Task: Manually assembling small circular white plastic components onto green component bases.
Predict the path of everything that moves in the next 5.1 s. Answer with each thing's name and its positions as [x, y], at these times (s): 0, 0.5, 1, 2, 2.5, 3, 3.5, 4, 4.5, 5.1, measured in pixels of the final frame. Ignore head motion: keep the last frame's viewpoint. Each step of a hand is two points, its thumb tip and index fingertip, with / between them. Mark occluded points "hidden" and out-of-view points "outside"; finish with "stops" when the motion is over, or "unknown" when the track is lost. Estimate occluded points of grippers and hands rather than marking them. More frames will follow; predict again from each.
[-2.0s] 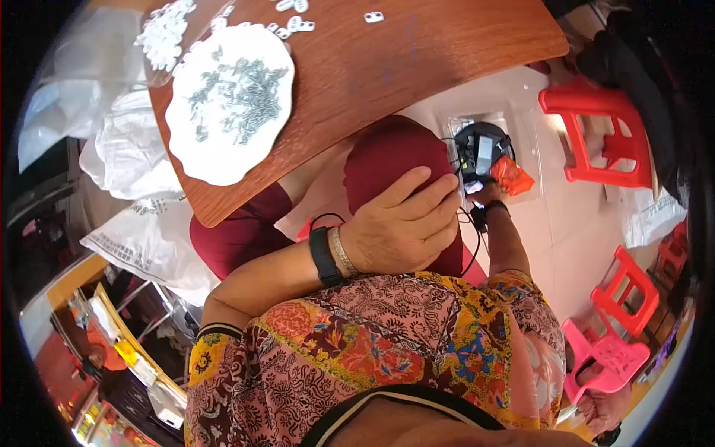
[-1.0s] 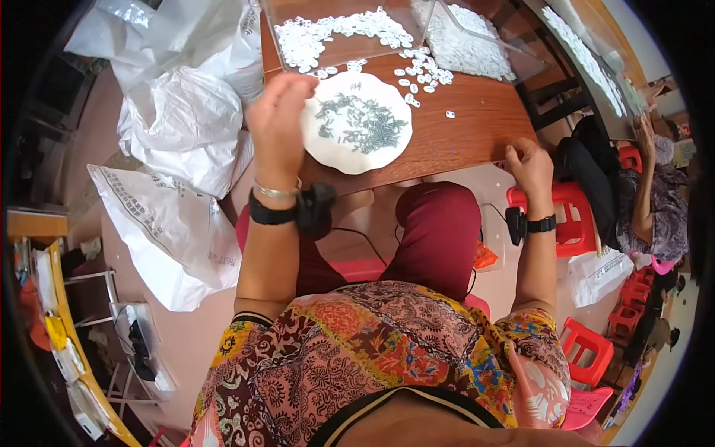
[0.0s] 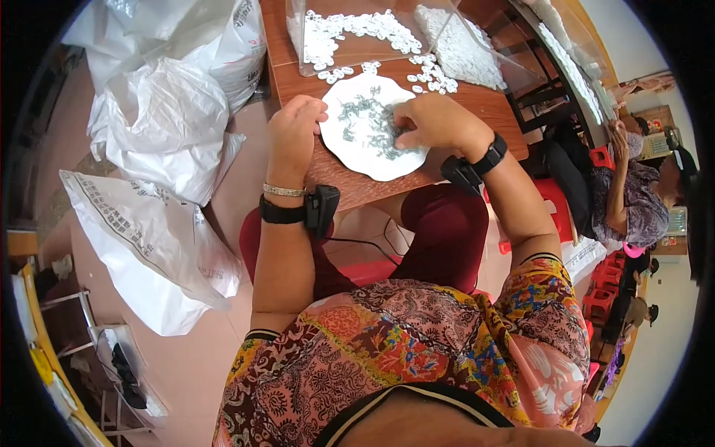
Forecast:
white oval plastic base piece: [458, 123] [458, 123] [458, 123] [458, 123] [458, 123] [451, 115] [355, 123] [352, 127] [337, 118] [333, 113]
left hand: [316, 101]/[325, 108] [319, 104]/[329, 111] [317, 106]/[324, 111] [351, 127]/[349, 135] [345, 126]/[338, 129] [337, 116]/[334, 114] [356, 132]/[362, 136] [337, 124]/[346, 133] [331, 117]/[337, 132] [323, 112]/[337, 122]
right hand: [402, 143]/[406, 128] [365, 72]/[366, 65] [351, 67]/[349, 61] [363, 127]/[358, 120] [451, 105]/[452, 99] [451, 119]/[455, 117] [370, 125]/[370, 123] [370, 130]/[369, 127] [429, 117]/[447, 119] [430, 108]/[439, 117]

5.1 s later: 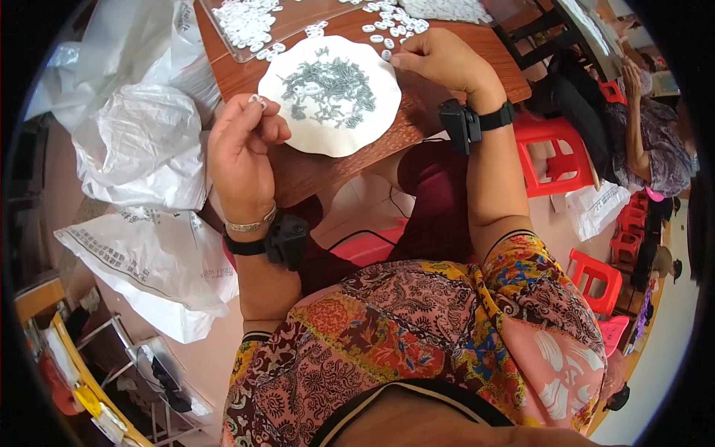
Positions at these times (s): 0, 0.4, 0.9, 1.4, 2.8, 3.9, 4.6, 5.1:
white oval plastic base piece: [257, 101] [289, 98] [296, 104] [272, 99] [286, 99] [295, 98] [301, 100] [304, 101]
left hand: [247, 102]/[268, 107] [284, 101]/[302, 109] [292, 108]/[307, 117] [265, 99]/[284, 111] [286, 100]/[303, 110] [294, 103]/[315, 110] [301, 106]/[316, 117] [304, 106]/[317, 120]
right hand: [392, 57]/[408, 64] [331, 85]/[335, 61] [319, 109]/[303, 95] [335, 97]/[329, 92] [328, 92]/[328, 86] [314, 68]/[320, 83] [319, 79]/[329, 89] [314, 86]/[327, 93]

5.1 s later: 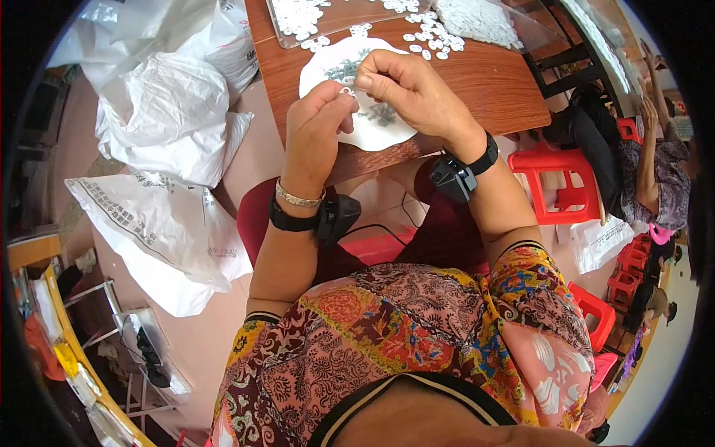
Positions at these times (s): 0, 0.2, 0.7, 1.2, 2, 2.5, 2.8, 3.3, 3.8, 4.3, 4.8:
white oval plastic base piece: [347, 92] [347, 92] [346, 91] [348, 92] [345, 93] [344, 90] [349, 91] [355, 94] [330, 87] [335, 89] [343, 87]
white oval plastic cover piece: hidden hidden hidden hidden hidden hidden hidden hidden hidden [409, 42] [374, 63]
left hand: [345, 97]/[354, 113] [344, 98]/[353, 113] [344, 97]/[353, 111] [346, 99]/[354, 110] [344, 100]/[354, 113] [340, 94]/[353, 105] [348, 97]/[358, 107] [357, 102]/[367, 115] [329, 90]/[342, 105] [333, 91]/[348, 105] [339, 89]/[355, 103]
right hand: [358, 81]/[367, 89] [356, 83]/[364, 92] [358, 78]/[364, 89] [356, 80]/[363, 90] [348, 86]/[353, 94] [362, 78]/[350, 80] [359, 89]/[357, 93] [362, 95]/[373, 103] [418, 40]/[421, 33] [413, 46]/[410, 41] [384, 65]/[373, 53]

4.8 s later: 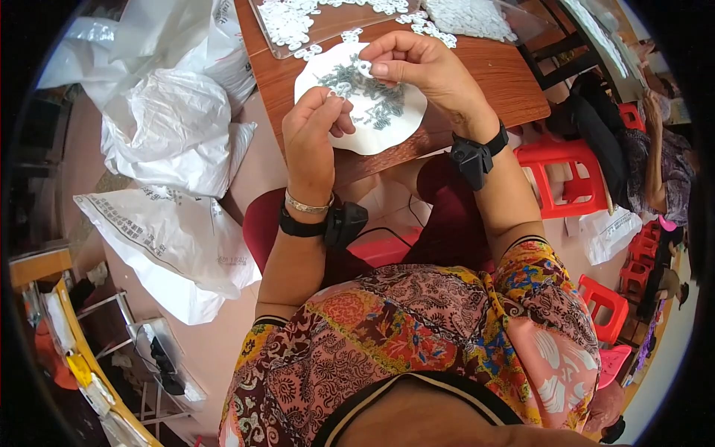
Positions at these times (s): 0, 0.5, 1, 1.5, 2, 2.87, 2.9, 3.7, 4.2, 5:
white oval plastic cover piece: [364, 68] [348, 90] [343, 89] [349, 89] [343, 85] [346, 75] [345, 75] [350, 77] [346, 89] [349, 74]
left hand: [332, 96]/[349, 109] [329, 98]/[351, 104] [328, 98]/[351, 103] [329, 98]/[351, 104] [328, 99]/[351, 102] [329, 98]/[346, 107] [329, 98]/[346, 107] [323, 99]/[345, 105] [318, 98]/[340, 98] [330, 98]/[348, 104]
right hand: [374, 69]/[362, 58] [359, 97]/[341, 83] [355, 94]/[339, 81] [357, 96]/[347, 83] [351, 86]/[343, 77] [357, 77]/[348, 67] [356, 77]/[347, 68] [355, 80]/[342, 74] [354, 90]/[351, 83] [362, 74]/[351, 65]

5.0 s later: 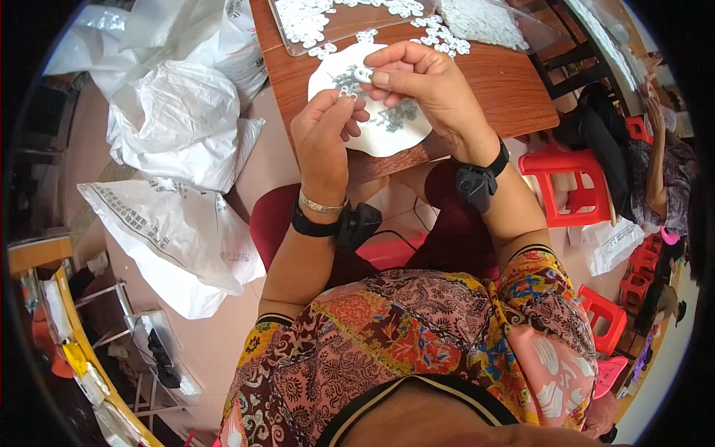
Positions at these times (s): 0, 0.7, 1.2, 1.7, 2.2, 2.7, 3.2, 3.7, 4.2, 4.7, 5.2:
white oval plastic base piece: [347, 96] [351, 96] [353, 97] [349, 97] [353, 100] [355, 102] [353, 106] [355, 106] [353, 111] [354, 107] hidden
white oval plastic cover piece: [364, 75] [359, 80] [358, 82] [350, 87] [352, 89] [353, 92] [353, 97] [355, 99] [353, 107] [355, 104] hidden
left hand: [345, 98]/[361, 104] [349, 100]/[365, 103] [350, 101]/[364, 106] [345, 99]/[362, 104] [344, 98]/[365, 104] [344, 99]/[365, 106] [341, 95]/[356, 107] [340, 97]/[357, 106] [338, 103]/[352, 116] [337, 100]/[354, 110] [325, 98]/[341, 112]
right hand: [378, 75]/[367, 66] [373, 80]/[360, 71] [370, 87]/[360, 73] [362, 105]/[353, 82] [365, 108]/[354, 83] [364, 109]/[348, 81] [365, 113]/[345, 85] [360, 112]/[346, 88] [355, 113]/[343, 98] [359, 114]/[344, 95] outside

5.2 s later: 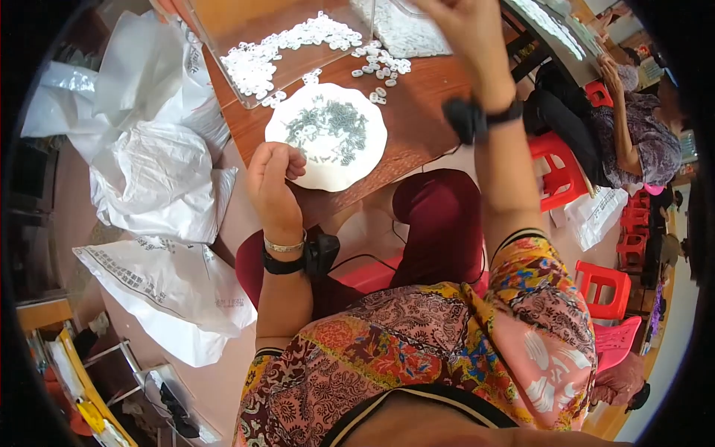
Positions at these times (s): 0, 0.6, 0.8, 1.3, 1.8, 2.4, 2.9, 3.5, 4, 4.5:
white oval plastic base piece: hidden hidden hidden hidden hidden hidden [300, 141] [295, 143] [296, 144] [284, 141]
right hand: [404, 2]/outside [366, 53]/[357, 44] [341, 43]/[329, 33] [359, 65]/[352, 63] [361, 63]/[360, 57] [358, 63]/[363, 58] [310, 146]/[312, 139] [309, 146]/[304, 138] [341, 123]/[336, 114] [342, 121]/[341, 119]

